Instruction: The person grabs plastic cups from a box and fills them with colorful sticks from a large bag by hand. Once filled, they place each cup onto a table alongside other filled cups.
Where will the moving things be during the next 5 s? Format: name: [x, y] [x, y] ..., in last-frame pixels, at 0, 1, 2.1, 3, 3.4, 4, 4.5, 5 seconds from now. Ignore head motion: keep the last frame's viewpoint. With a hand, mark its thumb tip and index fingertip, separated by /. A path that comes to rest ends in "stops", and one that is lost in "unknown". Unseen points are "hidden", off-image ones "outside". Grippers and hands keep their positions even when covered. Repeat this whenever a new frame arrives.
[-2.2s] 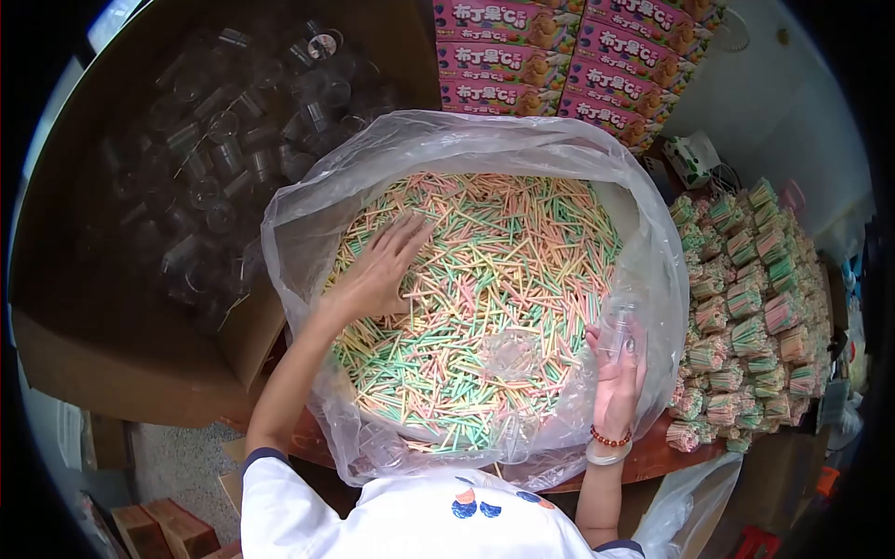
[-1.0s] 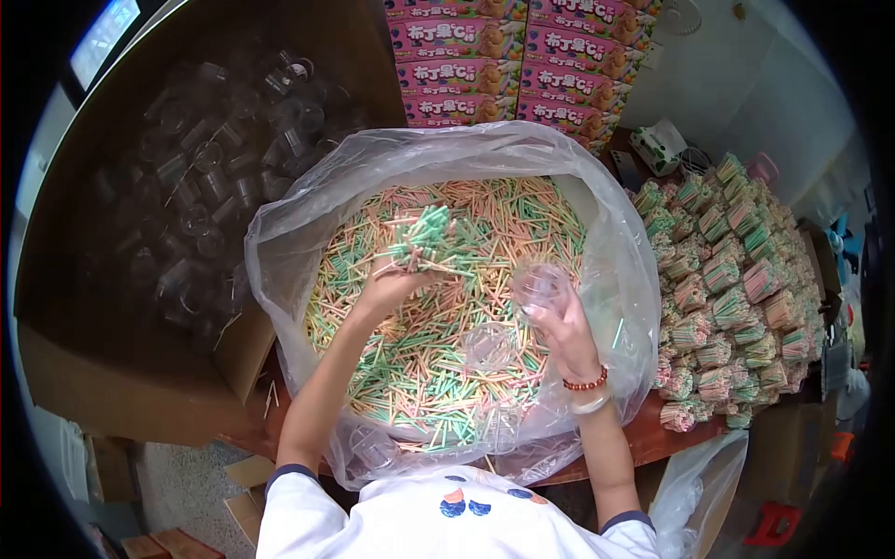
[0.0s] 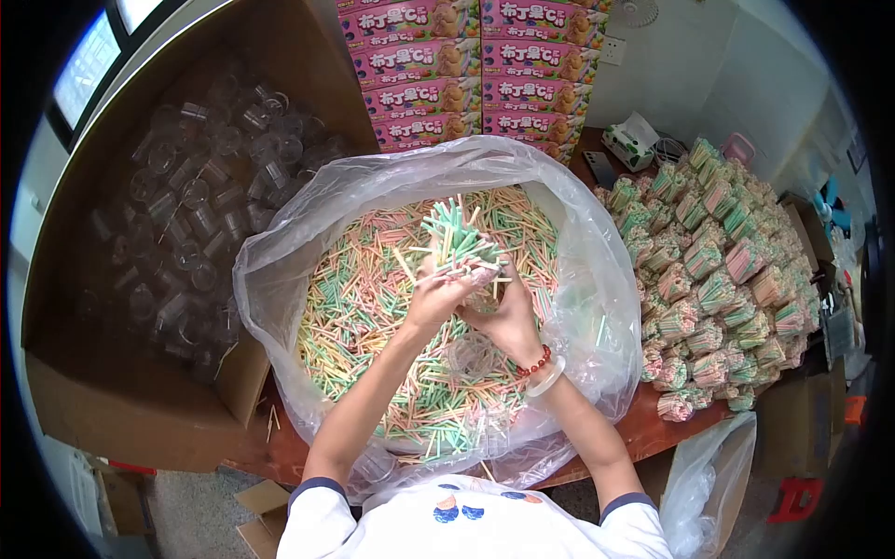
clear plastic cup: [484, 289] [506, 293] [485, 324] [484, 314] [492, 322] [487, 316] [520, 330] [642, 355]
bunch of colorful sticks: [456, 243] [513, 268] hidden hidden hidden hidden hidden hidden
bunch of colorful sticks: hidden hidden [462, 289] [486, 298] hidden hidden hidden hidden
left hand: [480, 276]/[473, 242] [437, 364]/[424, 294] [477, 304]/[476, 269] [471, 294]/[466, 270] [472, 308]/[490, 267] [426, 255]/[431, 224] [449, 296]/[465, 264] [545, 248]/[559, 221]
right hand: [455, 304]/[483, 252] [486, 305]/[503, 271] [455, 340]/[477, 289] [470, 338]/[519, 266] [480, 355]/[518, 281] [463, 328]/[518, 275] [496, 346]/[564, 279] [615, 370]/[677, 308]

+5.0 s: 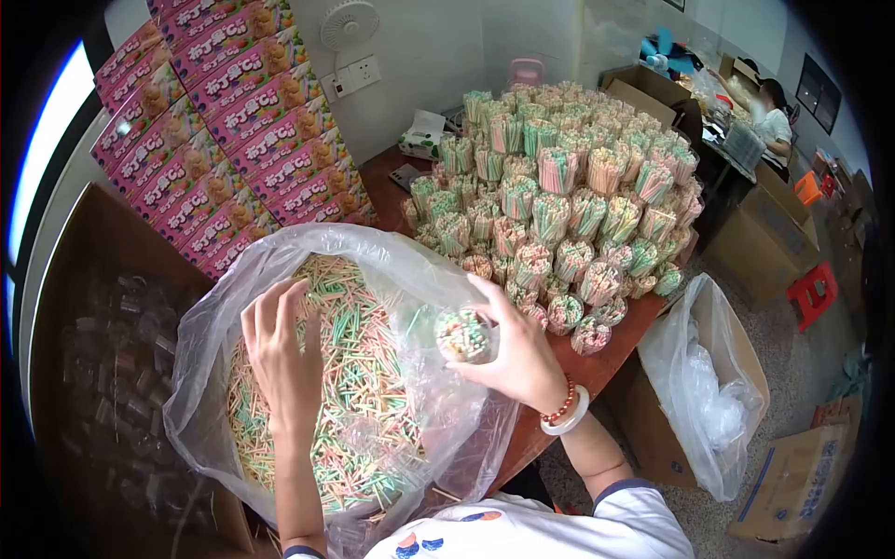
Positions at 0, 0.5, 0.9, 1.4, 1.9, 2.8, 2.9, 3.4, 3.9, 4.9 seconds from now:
clear plastic cup: [464, 335] [471, 162] hidden hidden hidden hidden hidden hidden hidden hidden
clear plastic cup: [361, 436] [361, 436] [364, 451] [380, 385] [370, 385] [328, 382] [331, 400] [338, 386] [360, 350] [323, 380]
bunch of colorful sticks: hidden hidden hidden hidden [318, 364] [272, 379] [256, 375] [288, 378] [354, 334] hidden
left hand: [308, 310]/[300, 286] [376, 340]/[378, 318] [372, 468]/[370, 423] [338, 441]/[292, 387] [309, 389]/[295, 363] [273, 369]/[285, 362] [267, 364]/[275, 357] [301, 362]/[290, 351] [345, 464]/[335, 396] [246, 357]/[245, 338]
right hand: [448, 363]/[474, 272] [464, 177]/[471, 134] [439, 219]/[442, 177] [371, 400]/[361, 371] [360, 376]/[365, 340] [333, 377]/[327, 368] [333, 401]/[331, 369] [334, 414]/[324, 370] [348, 376]/[349, 320] [317, 406]/[310, 361]

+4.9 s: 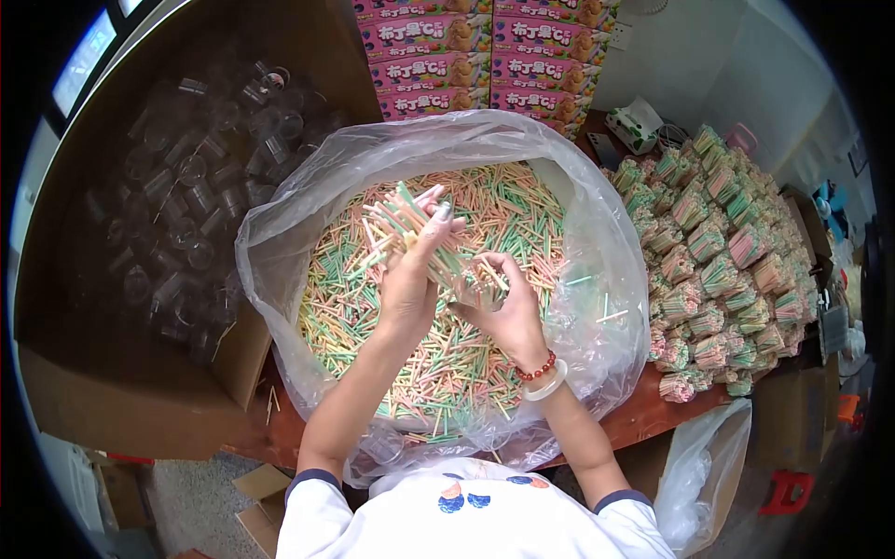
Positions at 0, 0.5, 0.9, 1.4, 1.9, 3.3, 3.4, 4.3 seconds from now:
clear plastic cup: [480, 285] [487, 295] [476, 308] [483, 315] [489, 326] [482, 310] stops
bunch of colorful sticks: [413, 232] [474, 273] [476, 295] hidden hidden hidden hidden hidden
left hand: [440, 217]/[434, 194] [494, 245]/[486, 238] [458, 262]/[469, 235] [470, 318]/[483, 289] [470, 317]/[481, 303] [462, 321]/[473, 291] [467, 323]/[485, 287] [464, 327]/[472, 313]
right hand: [455, 307]/[479, 259] [464, 303]/[493, 259] [449, 324]/[482, 275] [462, 328]/[503, 261] [465, 350]/[521, 275] [462, 326]/[509, 266] [462, 325]/[508, 267] [503, 311]/[507, 293]

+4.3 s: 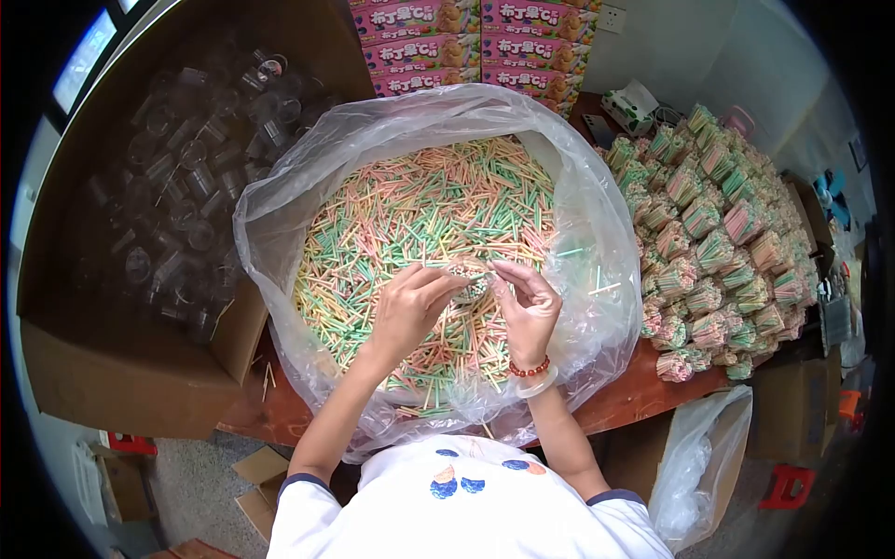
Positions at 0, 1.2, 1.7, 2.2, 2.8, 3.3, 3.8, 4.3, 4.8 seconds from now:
clear plastic cup: [471, 284] [467, 284] [553, 301] [544, 319] [697, 355] [689, 322] hidden hidden hidden
clear plastic cup: [473, 401] [473, 401] [473, 401] [473, 401] hidden hidden [463, 393] [581, 322] [561, 317]
left hand: [453, 295]/[461, 281] [441, 287]/[441, 270] [433, 318]/[438, 291] [507, 317]/[516, 305] [580, 315]/[578, 250] [520, 326]/[545, 294] [453, 409]/[484, 369] [424, 374]/[454, 318] [473, 329]/[487, 309]
right hand: [491, 278]/[494, 260] [454, 301]/[471, 248] [534, 323]/[572, 274] [518, 334]/[558, 288] [680, 365]/[717, 341] [675, 325]/[714, 316] [626, 344]/[663, 325] [553, 337]/[587, 289] [527, 335]/[574, 291]

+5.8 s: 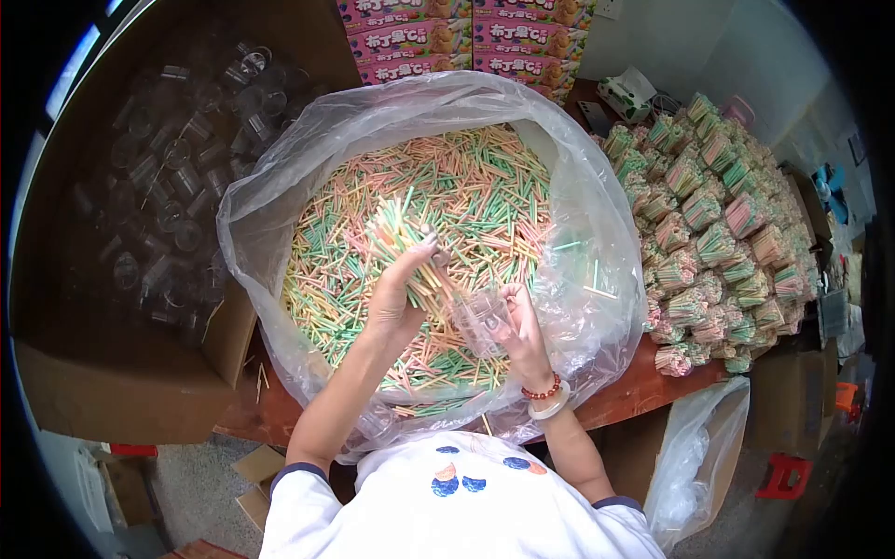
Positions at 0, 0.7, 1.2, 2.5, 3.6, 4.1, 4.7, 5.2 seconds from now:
clear plastic cup: [484, 321] [481, 299] [477, 302] [477, 290] [460, 295] [455, 305] [463, 308] [462, 304]
bunch of colorful sticks: [407, 249] [432, 258] [459, 275] [474, 281] hidden hidden hidden hidden
bunch of colorful sticks: hidden hidden hidden [387, 248] [450, 283] hidden hidden hidden
left hand: [432, 245]/[430, 229] [472, 273]/[462, 252] [486, 277]/[479, 244] [413, 258]/[421, 244] [443, 280]/[438, 234] [446, 326]/[461, 277] [443, 300]/[451, 289] [451, 278]/[453, 266]
right hand: [483, 332]/[493, 289] [448, 316]/[477, 270] [451, 317]/[482, 264] [456, 312]/[463, 265] [443, 308]/[467, 259] [431, 311]/[467, 269] [442, 328]/[492, 256] [440, 317]/[495, 257]

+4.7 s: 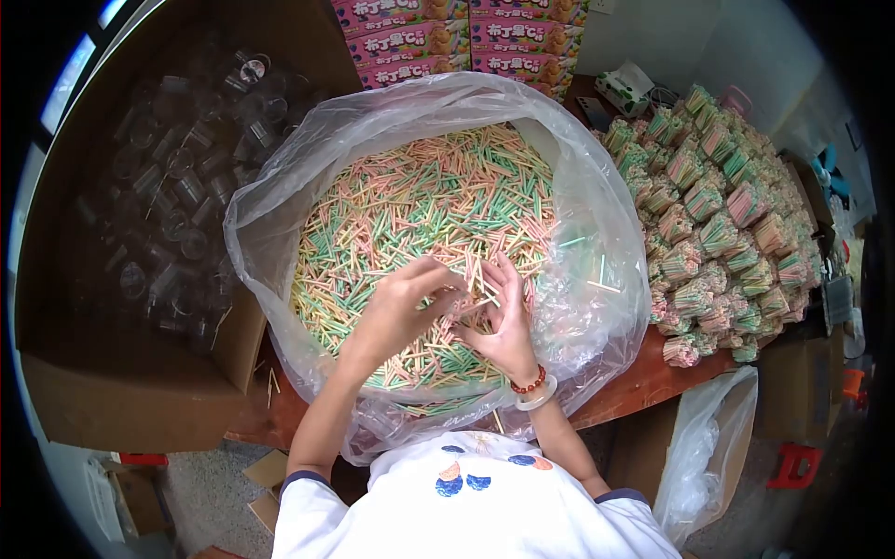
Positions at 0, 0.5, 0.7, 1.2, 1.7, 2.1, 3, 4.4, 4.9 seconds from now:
clear plastic cup: [473, 305] [469, 299] [463, 297] [474, 309] [486, 322] [480, 323] [489, 337] hidden hidden
clear plastic cup: hidden [377, 421] [377, 421] hidden hidden hidden hidden [311, 395] [424, 341]
left hand: [451, 298]/[460, 287] [459, 277]/[461, 265] [410, 259]/[411, 233] [451, 293]/[457, 274] [464, 346]/[492, 330] [414, 279]/[424, 263] [477, 352]/[483, 340] [320, 399]/[321, 362] [377, 369]/[361, 329]
right hand: [451, 326]/[498, 254] [449, 316]/[502, 254] [446, 314]/[489, 254] [456, 326]/[502, 258] [458, 342]/[505, 262] [464, 345]/[512, 268] [468, 356]/[512, 279] [434, 395]/[414, 358] [411, 369]/[424, 310]

